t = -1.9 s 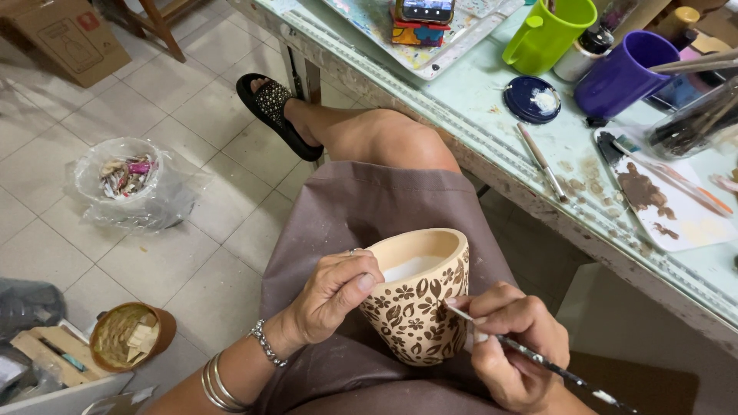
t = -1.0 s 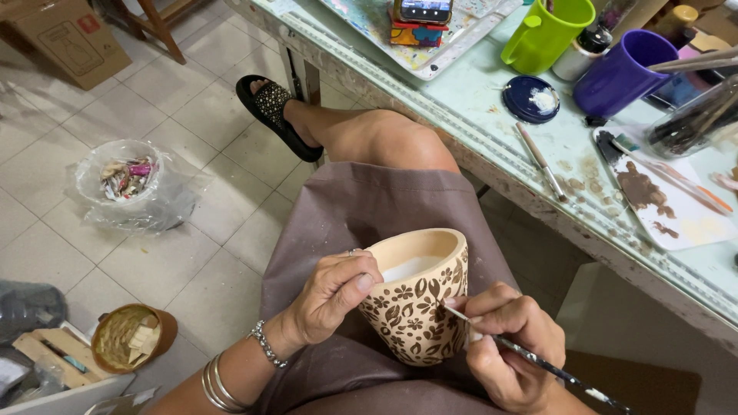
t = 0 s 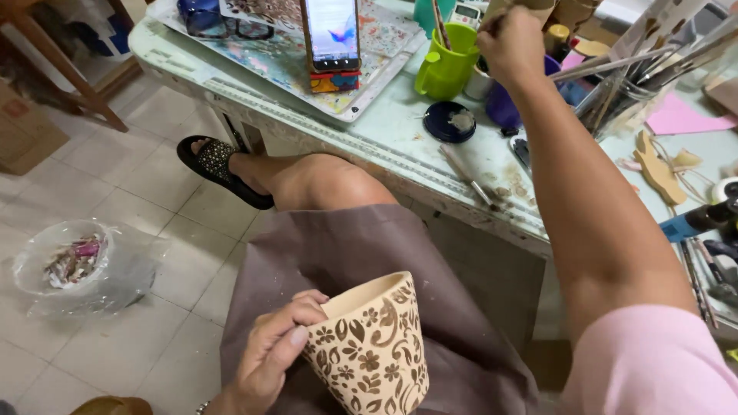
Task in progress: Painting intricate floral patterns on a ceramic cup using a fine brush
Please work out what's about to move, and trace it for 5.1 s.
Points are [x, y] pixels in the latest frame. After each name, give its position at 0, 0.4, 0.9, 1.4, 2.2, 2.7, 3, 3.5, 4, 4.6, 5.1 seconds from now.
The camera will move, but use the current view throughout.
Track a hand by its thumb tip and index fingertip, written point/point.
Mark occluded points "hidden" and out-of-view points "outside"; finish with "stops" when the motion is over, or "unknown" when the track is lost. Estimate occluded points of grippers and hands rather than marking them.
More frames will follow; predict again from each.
beige ceramic cup with brown floral pattern: [371, 348] [374, 328] [369, 334] [377, 331] [371, 336] [373, 339] [372, 344] stops
long fine black paintbrush with paint specks: [595, 232] [629, 211] [658, 193] [638, 174] [636, 173] [601, 245] [560, 330] [514, 348] [507, 340] [507, 344] [505, 350]
left hand: [299, 333]/[324, 332] [306, 315]/[319, 326] [290, 327]/[316, 343] [303, 330]/[321, 350] [297, 322]/[317, 333] [312, 323]/[332, 325] [321, 331]/[320, 344] [321, 333]/[314, 350] stops
right hand: [487, 34]/[484, 38] [564, 56]/[556, 78] [607, 176]/[603, 174] [588, 170]/[584, 168] [589, 167]/[587, 168] unknown

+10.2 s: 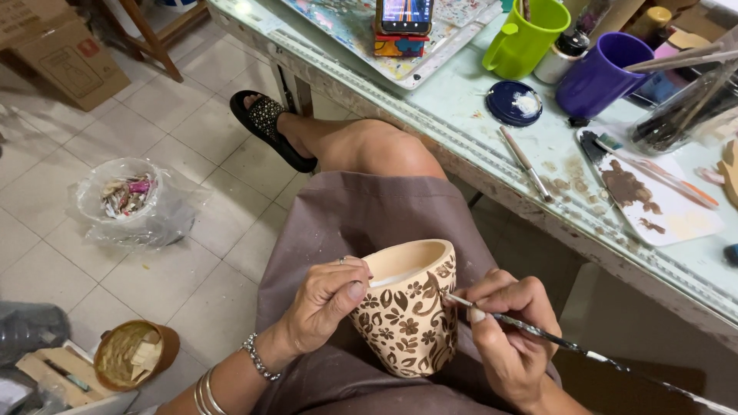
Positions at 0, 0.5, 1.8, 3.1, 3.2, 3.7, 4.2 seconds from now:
long fine black paintbrush with paint specks: [556, 340] [551, 344] [540, 350] [551, 344] [548, 346] stops
right hand: [479, 309]/[486, 311] [479, 318]/[486, 326] [464, 325]/[473, 325] [478, 314]/[487, 318] [475, 317]/[485, 319] [475, 318]/[484, 320] [468, 321]/[478, 323]

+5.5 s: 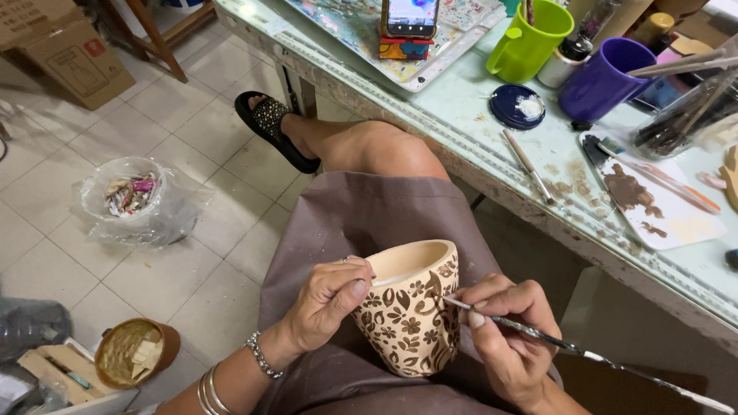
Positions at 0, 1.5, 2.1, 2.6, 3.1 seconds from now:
long fine black paintbrush with paint specks: [553, 341] [662, 258] [729, 173] [728, 172] outside
left hand: [364, 285]/[350, 304] [348, 287]/[352, 299] [337, 290]/[348, 309] [342, 288]/[349, 307] [351, 280]/[351, 308]
right hand: [478, 315]/[484, 314] [622, 237]/[628, 239] [663, 166]/[657, 169] [661, 166]/[656, 166] outside

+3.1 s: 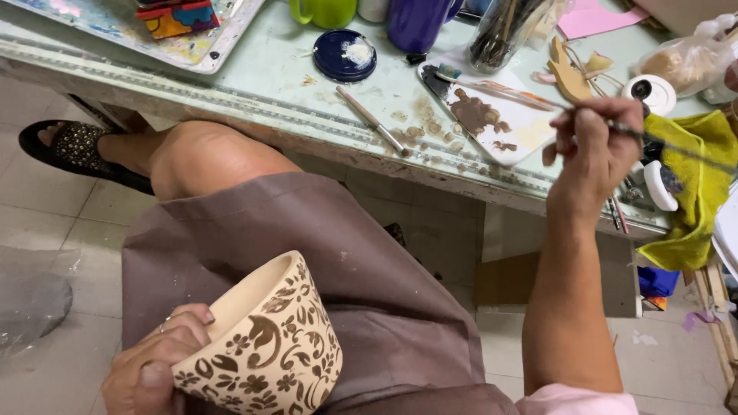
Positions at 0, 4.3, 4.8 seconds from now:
beige ceramic cup with brown floral pattern: [265, 340] [242, 374] [229, 383]
long fine black paintbrush with paint specks: [632, 131] [418, 379] [351, 402]
left hand: [166, 364]/[200, 380] [168, 366]/[175, 386] [163, 373]/[164, 398]
right hand: [585, 112]/[587, 113] [351, 378]/[352, 362] [287, 388]/[303, 387]

